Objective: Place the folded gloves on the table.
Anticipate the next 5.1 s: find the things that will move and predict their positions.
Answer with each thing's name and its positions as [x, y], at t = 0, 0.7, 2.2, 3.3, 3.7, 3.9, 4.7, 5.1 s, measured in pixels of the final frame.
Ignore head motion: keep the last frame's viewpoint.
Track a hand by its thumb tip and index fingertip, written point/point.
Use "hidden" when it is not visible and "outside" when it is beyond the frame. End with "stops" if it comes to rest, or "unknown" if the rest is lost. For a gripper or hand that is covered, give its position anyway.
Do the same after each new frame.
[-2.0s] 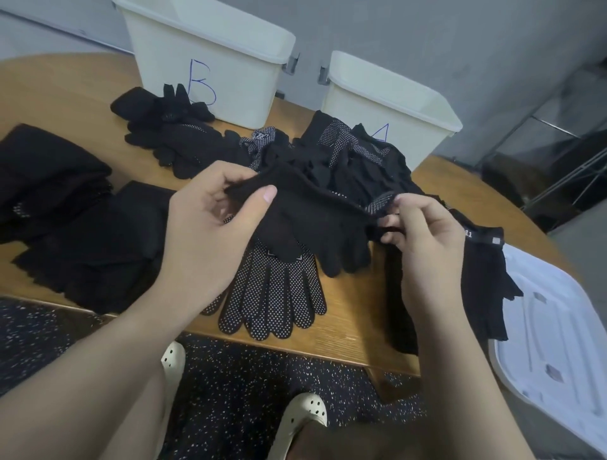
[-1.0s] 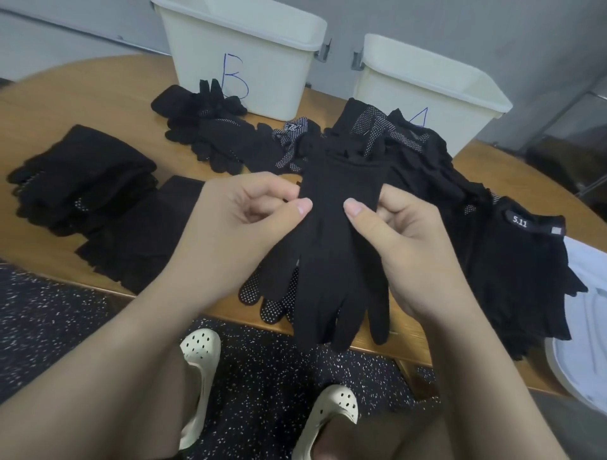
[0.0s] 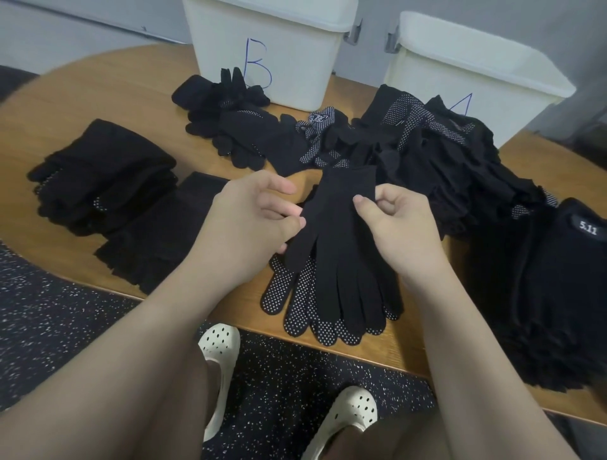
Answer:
black knit glove with dotted palm: [346, 247] [344, 250] [345, 252] [350, 249] [351, 259] [349, 257] [350, 257] [353, 258]
left hand: [301, 215]/[295, 191] [302, 219]/[300, 197] [306, 233]/[323, 219] [330, 251]/[327, 219] [333, 268]/[331, 217] [328, 270]/[331, 215] [332, 272]/[333, 216] [353, 287]/[333, 221]
right hand: [357, 195]/[355, 212] [366, 200]/[366, 213] [335, 313]/[333, 299] [318, 322]/[314, 314] [377, 340]/[375, 306] [359, 343]/[354, 316] [346, 338]/[340, 339] [391, 328]/[392, 318]

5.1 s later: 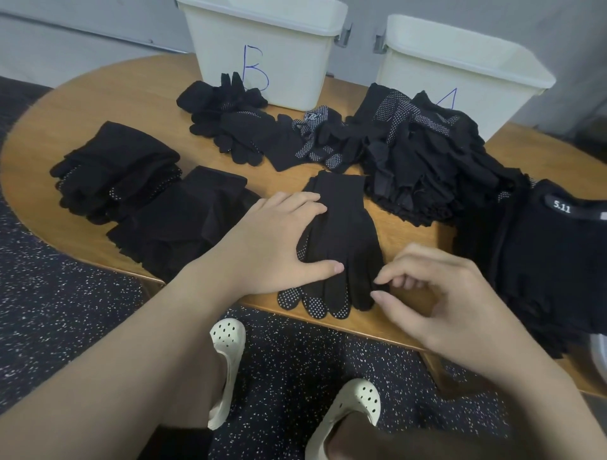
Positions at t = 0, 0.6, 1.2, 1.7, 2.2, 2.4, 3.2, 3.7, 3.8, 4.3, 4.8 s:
black knit glove with dotted palm: [341, 239] [342, 239] [325, 238] [315, 242] [336, 231] [336, 239] [334, 255] [337, 259] [338, 259] [333, 244] [344, 250]
left hand: [342, 265]/[325, 208] [342, 265]/[326, 207] [313, 161]/[326, 156] [337, 187]/[339, 175] [336, 195]/[335, 192] [336, 194]/[336, 190] [336, 199]/[340, 189] [332, 200]/[335, 192] [330, 200]/[338, 191] [333, 175]/[339, 172] [334, 231]/[340, 219]
right hand: [375, 299]/[376, 291] [361, 312]/[362, 316] [340, 222]/[336, 225] [320, 246]/[319, 203] [305, 286]/[287, 245] [296, 315]/[285, 268] [359, 205]/[364, 183] [358, 219]/[357, 211] [357, 221]/[360, 210] [337, 219]/[373, 172] [358, 234]/[361, 210]

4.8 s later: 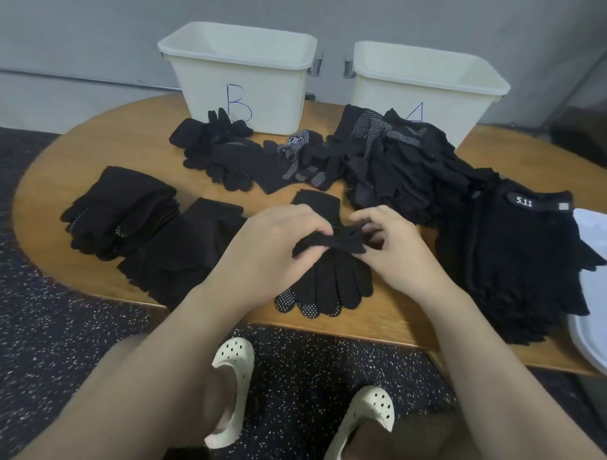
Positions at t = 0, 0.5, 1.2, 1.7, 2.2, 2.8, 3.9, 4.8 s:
black knit glove with dotted palm: [334, 261] [346, 267] [323, 265] [327, 264] [329, 266] [330, 268] [146, 187] [114, 182]
left hand: [322, 245]/[326, 234] [334, 287]/[342, 271] [327, 272]/[322, 220] [331, 275]/[308, 218] [318, 253]/[316, 231] [317, 254]/[312, 246] [115, 173]/[125, 164] [90, 172]/[92, 178]
right hand: [346, 244]/[347, 222] [367, 248]/[358, 235] [331, 257]/[320, 222] [337, 267]/[351, 222] [338, 253]/[340, 223] [339, 250]/[344, 250] [186, 194]/[175, 176] [138, 175]/[139, 173]

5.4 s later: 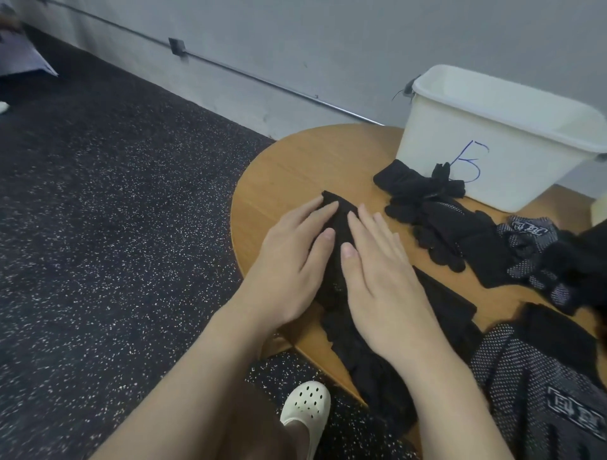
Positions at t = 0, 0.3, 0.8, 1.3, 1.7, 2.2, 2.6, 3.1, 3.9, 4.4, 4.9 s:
black fingerless 5.11 glove: [417, 183] [417, 183] [417, 183] [402, 180] [428, 140] [557, 189] [456, 299] [412, 313] [412, 321] [419, 328] [421, 333]
left hand: [330, 230]/[333, 203] [325, 233]/[327, 207] [361, 271]/[367, 243] [371, 292]/[381, 275] [368, 292]/[378, 280] [402, 252]/[428, 246] [436, 276]/[458, 263] [398, 300]/[409, 303] [373, 301]/[360, 284] [408, 336]/[421, 306] [389, 330]/[433, 297]
right hand: [349, 243]/[351, 205] [347, 251]/[352, 215] [411, 209]/[399, 191] [412, 187]/[411, 180] [470, 111]/[460, 119] outside [594, 315]/[497, 325] [470, 301]/[450, 299] [457, 303]/[477, 335] [456, 331]/[457, 356] [469, 359]/[464, 361]

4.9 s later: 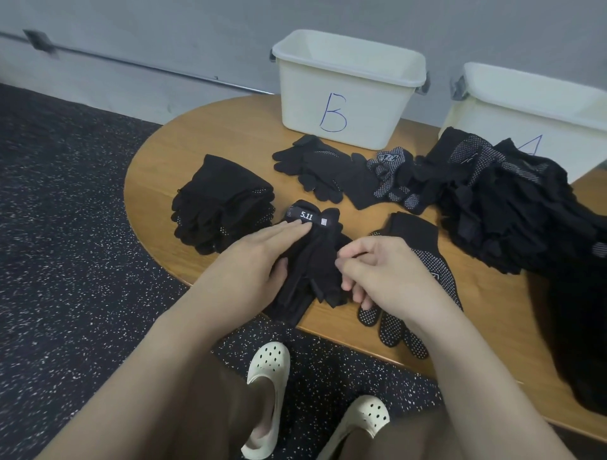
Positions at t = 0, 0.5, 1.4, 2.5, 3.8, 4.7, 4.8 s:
black fingerless 5.11 glove: [311, 254] [315, 252] [327, 256] [501, 290] outside outside outside
left hand: [281, 256]/[308, 221] [279, 254]/[313, 228] [323, 258]/[307, 205] [451, 233]/[458, 250] outside outside/[576, 264] outside/[587, 269]
right hand: [338, 258]/[336, 261] [327, 215]/[331, 242] [316, 227]/[336, 246] [513, 241]/[489, 230] outside outside outside

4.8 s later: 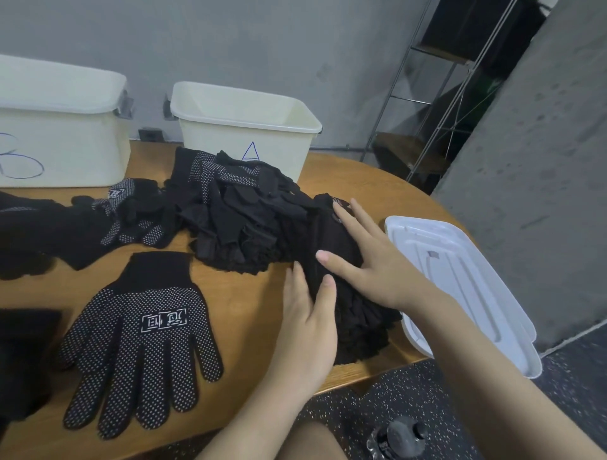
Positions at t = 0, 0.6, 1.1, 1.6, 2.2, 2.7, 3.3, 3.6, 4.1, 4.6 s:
black fingerless 5.11 glove: [340, 261] [358, 258] [373, 260] stops
black dotted glove with white logo: [78, 237] [78, 237] [78, 237] [78, 237] [78, 237] [59, 205] [62, 226] [153, 268] [108, 264] [117, 264]
left hand: [325, 270]/[295, 249] [353, 270]/[321, 246] [332, 264]/[305, 230] [50, 322]/[28, 263] outside outside [42, 245]/outside [82, 250]/[85, 243] [12, 264]/[26, 257] [132, 312]/[83, 257]
right hand: [321, 253]/[332, 201] [342, 262]/[351, 206] [346, 238]/[358, 179] [118, 279]/[142, 217] [40, 256]/[61, 218] [63, 202]/[69, 220] [92, 207]/[104, 230] [195, 226]/[190, 227] [170, 232]/[156, 230] [120, 230]/[128, 253]

